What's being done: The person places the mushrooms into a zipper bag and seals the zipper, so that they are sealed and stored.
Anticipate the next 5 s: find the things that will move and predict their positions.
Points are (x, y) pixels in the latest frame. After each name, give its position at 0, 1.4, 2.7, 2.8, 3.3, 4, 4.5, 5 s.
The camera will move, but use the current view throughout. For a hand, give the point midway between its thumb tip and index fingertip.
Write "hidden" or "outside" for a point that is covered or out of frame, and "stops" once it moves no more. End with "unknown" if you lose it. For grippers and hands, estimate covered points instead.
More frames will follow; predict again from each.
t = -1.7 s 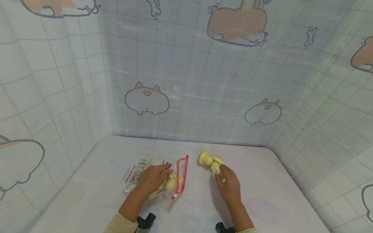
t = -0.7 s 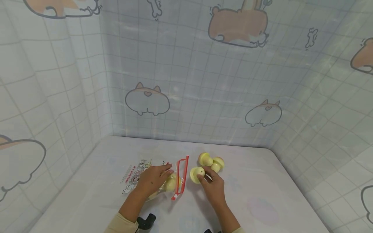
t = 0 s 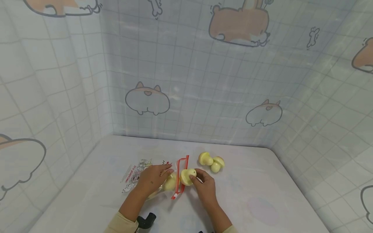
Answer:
pale yellow toy mushroom: (188, 176) (173, 181) stops
right hand: (186, 174) (171, 177) (213, 170) (214, 170) (220, 169) (215, 168) stops

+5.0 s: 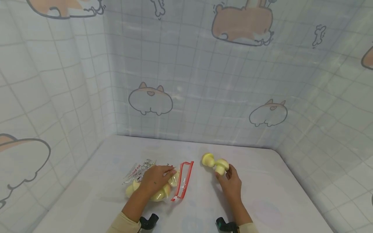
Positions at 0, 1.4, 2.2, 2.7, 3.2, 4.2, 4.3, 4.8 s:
pale yellow toy mushroom: (221, 166) (192, 177) (185, 177) (179, 178) (175, 181) stops
right hand: (219, 170) (187, 181) (179, 179) (174, 179) (171, 183) (190, 172) (192, 170) (202, 166)

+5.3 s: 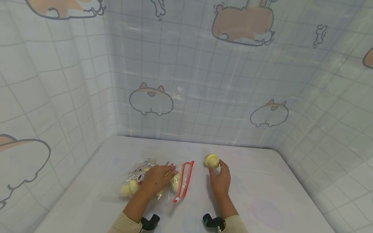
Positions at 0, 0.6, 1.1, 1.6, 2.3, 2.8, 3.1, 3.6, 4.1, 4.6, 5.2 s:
pale yellow toy mushroom: (212, 161) (212, 161) (212, 162) (206, 162) (196, 173) (189, 178) (183, 181) (179, 182) stops
left hand: (171, 172) (172, 172) (171, 171) (171, 171) (171, 172) (171, 172) (171, 172) (172, 172) (172, 173) (173, 175) (174, 185)
right hand: (211, 166) (211, 166) (211, 166) (206, 167) (195, 176) (187, 181) (180, 183) (177, 184) (175, 183) (179, 183) (185, 180)

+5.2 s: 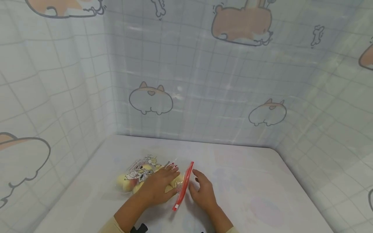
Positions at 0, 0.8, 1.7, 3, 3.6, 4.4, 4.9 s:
left hand: (174, 183) (169, 204) (175, 203) (181, 202) (182, 204) stops
right hand: (185, 178) (173, 202) (173, 205) (183, 193) (184, 188) (183, 181) (184, 177)

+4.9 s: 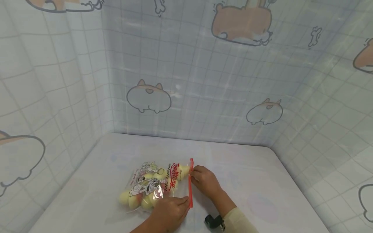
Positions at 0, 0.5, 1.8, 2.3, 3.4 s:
left hand: (185, 207) (186, 210) (186, 210) (186, 211) (186, 218)
right hand: (185, 177) (186, 172) (186, 164) (187, 163) (192, 171)

